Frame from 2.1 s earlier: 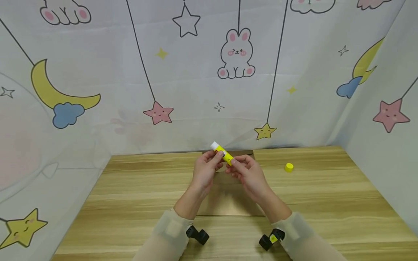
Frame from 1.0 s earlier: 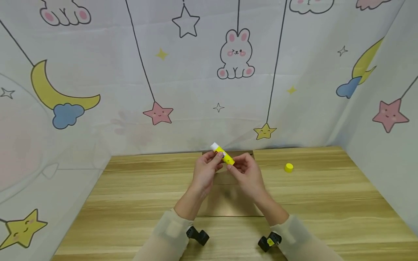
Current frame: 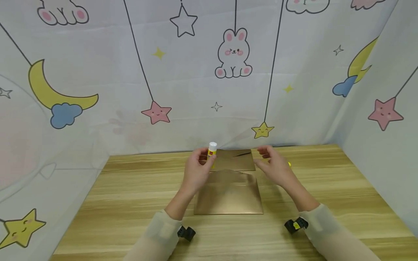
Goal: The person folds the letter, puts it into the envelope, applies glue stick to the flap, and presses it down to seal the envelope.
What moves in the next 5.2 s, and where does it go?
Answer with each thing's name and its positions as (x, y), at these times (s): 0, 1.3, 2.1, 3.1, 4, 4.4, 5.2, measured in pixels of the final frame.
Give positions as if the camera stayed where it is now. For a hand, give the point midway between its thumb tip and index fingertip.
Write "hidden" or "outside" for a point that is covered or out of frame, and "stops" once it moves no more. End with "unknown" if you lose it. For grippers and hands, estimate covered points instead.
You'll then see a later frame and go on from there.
yellow glue stick: (212, 153) (210, 169) (217, 168) (218, 170) stops
yellow glue stick cap: (289, 165) (283, 162) (238, 159) (230, 164) stops
left hand: (210, 152) (209, 168) (215, 167) (217, 169) stops
right hand: (252, 154) (275, 160) (235, 157) (228, 165) (226, 163) (226, 166) (225, 167)

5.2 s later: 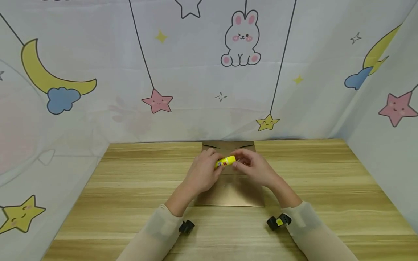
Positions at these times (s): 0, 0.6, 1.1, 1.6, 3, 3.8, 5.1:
yellow glue stick: (222, 163) (222, 163) (224, 165) (223, 165) (224, 160) (226, 161) (272, 154)
yellow glue stick cap: (231, 159) (232, 159) (233, 161) (232, 161) (215, 151) (217, 153) (263, 147)
left hand: (220, 163) (220, 163) (222, 165) (221, 165) (220, 158) (222, 159) (197, 157)
right hand: (227, 159) (227, 157) (228, 160) (227, 163) (222, 163) (222, 163) (266, 156)

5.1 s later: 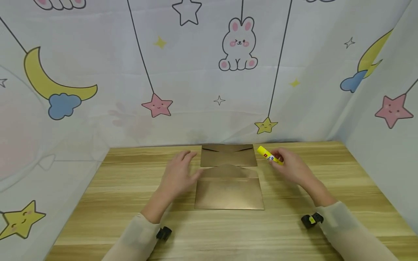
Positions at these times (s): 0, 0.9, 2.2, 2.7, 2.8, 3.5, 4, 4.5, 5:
yellow glue stick: (271, 157) (285, 158) stops
yellow glue stick cap: (262, 150) (277, 153) stops
right hand: (265, 158) (281, 158) (280, 156) (250, 160) (244, 165) (243, 169) (245, 174) (244, 181) (223, 186)

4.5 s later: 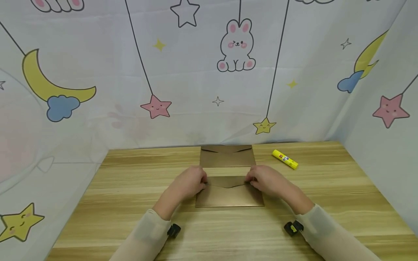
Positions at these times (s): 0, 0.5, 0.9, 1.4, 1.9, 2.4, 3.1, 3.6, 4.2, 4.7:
left hand: (202, 183) (205, 184) (205, 185) (204, 185) (205, 185) (223, 187) (234, 185) (210, 186) (206, 195) (205, 191)
right hand: (243, 182) (222, 187) (210, 185) (228, 185) (246, 180) (246, 180) (247, 181) (244, 182) (242, 191) (245, 188)

